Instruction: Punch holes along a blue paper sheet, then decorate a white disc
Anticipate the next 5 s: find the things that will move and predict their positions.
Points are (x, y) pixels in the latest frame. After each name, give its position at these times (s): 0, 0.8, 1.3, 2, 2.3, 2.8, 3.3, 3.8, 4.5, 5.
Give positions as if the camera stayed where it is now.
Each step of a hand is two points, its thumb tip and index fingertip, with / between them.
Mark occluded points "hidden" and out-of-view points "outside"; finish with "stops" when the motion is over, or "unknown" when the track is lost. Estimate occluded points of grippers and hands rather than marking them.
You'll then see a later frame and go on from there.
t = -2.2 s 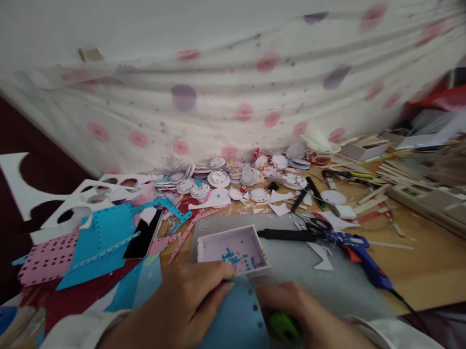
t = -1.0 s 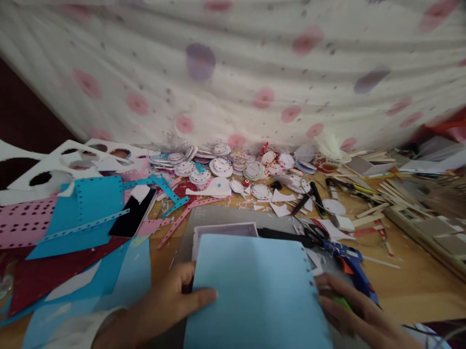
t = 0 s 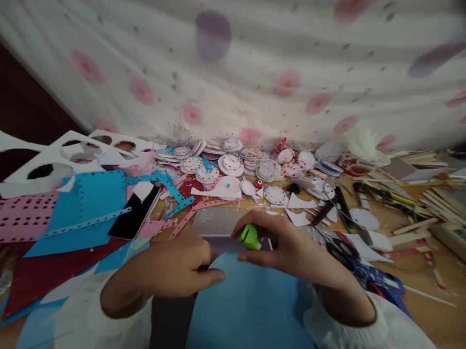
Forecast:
light blue paper sheet with punched edge: (251, 310) (248, 319) (242, 326) (238, 330) (234, 342) outside outside (250, 348) (247, 346) (249, 345)
small green hole punch: (250, 238) (243, 257) (231, 266) (228, 261) (228, 261) (230, 269) (228, 268) (236, 268) stops
left hand: (223, 274)/(194, 286) (228, 270)/(216, 281) (221, 274)/(221, 281) (225, 278)/(214, 277) (232, 309)/(214, 264) (234, 298)/(214, 270) (235, 309)/(210, 273) (215, 272)/(203, 282) (212, 273)/(202, 281) (212, 277)/(201, 283)
right hand: (237, 257)/(235, 238) (242, 275)/(232, 258) (226, 297)/(222, 268) (221, 272)/(221, 267) (225, 274)/(219, 268) (233, 278)/(225, 274) (229, 278)/(221, 271) (233, 292)/(227, 268) (232, 296)/(214, 254) (233, 296)/(226, 267)

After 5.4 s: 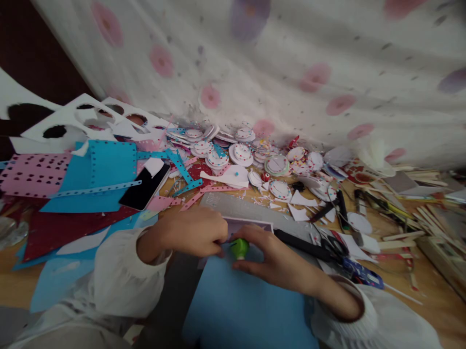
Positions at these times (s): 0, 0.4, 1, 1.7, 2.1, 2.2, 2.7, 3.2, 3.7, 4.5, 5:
light blue paper sheet with punched edge: (249, 306) (248, 308) (246, 308) (243, 312) (243, 311) (244, 310) (246, 308) (245, 306) (244, 308) outside (247, 330)
small green hole punch: (240, 249) (239, 250) (240, 250) (236, 249) (236, 249) (238, 250) (239, 243) (240, 249) (239, 246) (239, 261) (256, 235)
left hand: (220, 250)/(209, 253) (220, 250)/(209, 253) (218, 247)/(211, 254) (237, 271)/(224, 247) (235, 279)/(218, 250) (228, 263)/(216, 250) (221, 251)/(216, 252) (218, 252)/(210, 256) (222, 250)/(215, 254) (229, 288)/(210, 305) (204, 275)/(212, 265)
right hand: (233, 267)/(230, 246) (235, 269)/(229, 249) (235, 260)/(235, 254) (243, 261)/(231, 254) (234, 261)/(229, 250) (233, 263)/(229, 247) (234, 259)/(229, 240) (236, 267)/(230, 243) (233, 263)/(230, 242) (236, 268)/(230, 260) (253, 240)/(246, 235)

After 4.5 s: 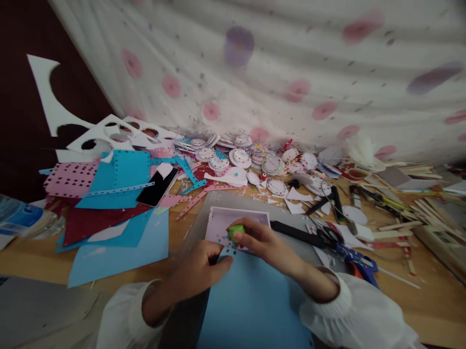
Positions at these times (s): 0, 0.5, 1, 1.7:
light blue paper sheet with punched edge: (255, 310) (245, 291) (226, 286) (220, 277)
small green hole punch: (236, 233) (251, 216) (248, 215) (283, 218)
left hand: (230, 258)/(214, 269) (209, 248)/(216, 244) (195, 252)/(207, 253) (179, 238)/(184, 233)
right hand: (233, 235)/(230, 235) (247, 218)/(244, 219) (248, 210)/(243, 219) (288, 207)/(271, 219)

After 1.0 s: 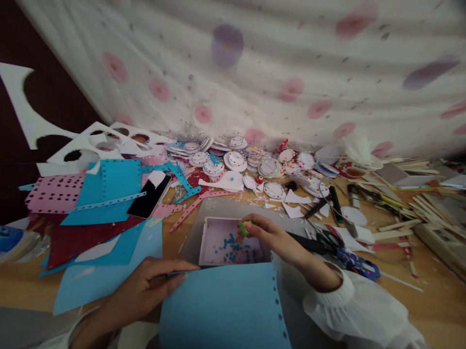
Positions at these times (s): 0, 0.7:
light blue paper sheet with punched edge: (222, 312) (216, 300)
small green hole punch: (244, 229) (281, 233)
left hand: (188, 275)/(201, 273) (171, 258)/(177, 250)
right hand: (243, 224)/(239, 232) (285, 220)/(268, 233)

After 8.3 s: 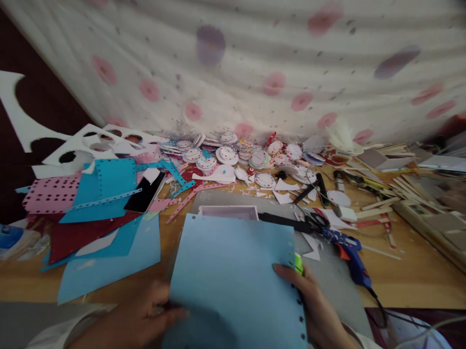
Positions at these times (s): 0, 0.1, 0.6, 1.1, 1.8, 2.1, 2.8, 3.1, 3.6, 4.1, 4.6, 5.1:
light blue paper sheet with punched edge: (234, 281) (226, 276) (220, 288) (221, 259) (221, 247) (219, 246) (214, 259) (213, 262) (213, 265) (213, 254) stops
small green hole punch: (297, 264) (288, 261) (277, 264) (279, 215) (250, 211) (247, 211) (246, 222) (246, 223) (248, 228) (259, 208) (246, 217) (241, 222)
left hand: (188, 312)/(190, 318) (185, 301)/(182, 312) (212, 236)/(215, 218) (234, 224)/(239, 220) (233, 218)/(231, 226) (232, 215)/(229, 225) (228, 221)/(226, 230) (227, 222)/(226, 231) (230, 226)/(227, 233) (229, 224)/(227, 231) (228, 222)/(226, 232) (229, 220)/(228, 232)
right hand: (276, 266)/(273, 253) (268, 265)/(268, 252) (256, 266)/(269, 265) (275, 218)/(271, 217) (253, 223)/(240, 208) (249, 224)/(234, 208) (246, 237)/(237, 220) (244, 237)/(237, 226) (247, 239)/(243, 233) (253, 221)/(254, 216) (243, 233)/(240, 219) (239, 239)/(229, 224)

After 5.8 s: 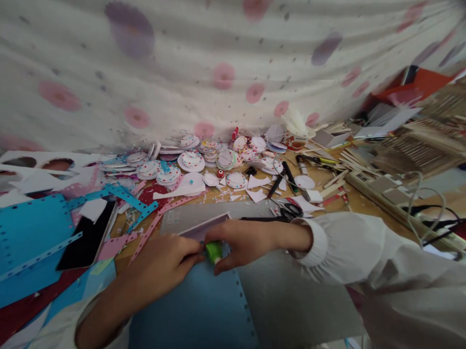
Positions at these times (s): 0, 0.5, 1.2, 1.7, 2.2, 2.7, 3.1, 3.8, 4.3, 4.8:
light blue paper sheet with punched edge: (192, 307) (194, 305) (185, 346) (190, 337) outside outside outside outside outside outside
small green hole punch: (213, 252) (217, 250) (214, 255) (223, 253) (221, 254) (213, 243) (209, 254) (208, 262) stops
left hand: (204, 256)/(207, 265) (202, 254)/(201, 266) (222, 275)/(222, 227) (206, 280)/(206, 258) (188, 280)/(194, 278) (172, 284)/(179, 288) (186, 274)/(192, 276) (191, 272)/(196, 275) (190, 273)/(192, 280) (191, 273)/(194, 282)
right hand: (216, 276)/(206, 255) (219, 270)/(217, 253) (221, 266)/(204, 257) (225, 271)/(219, 259) (219, 275)/(219, 259) (209, 240)/(214, 249) (208, 277)/(205, 256) (213, 284)/(200, 265) (208, 291)/(202, 272) (208, 288)/(199, 269)

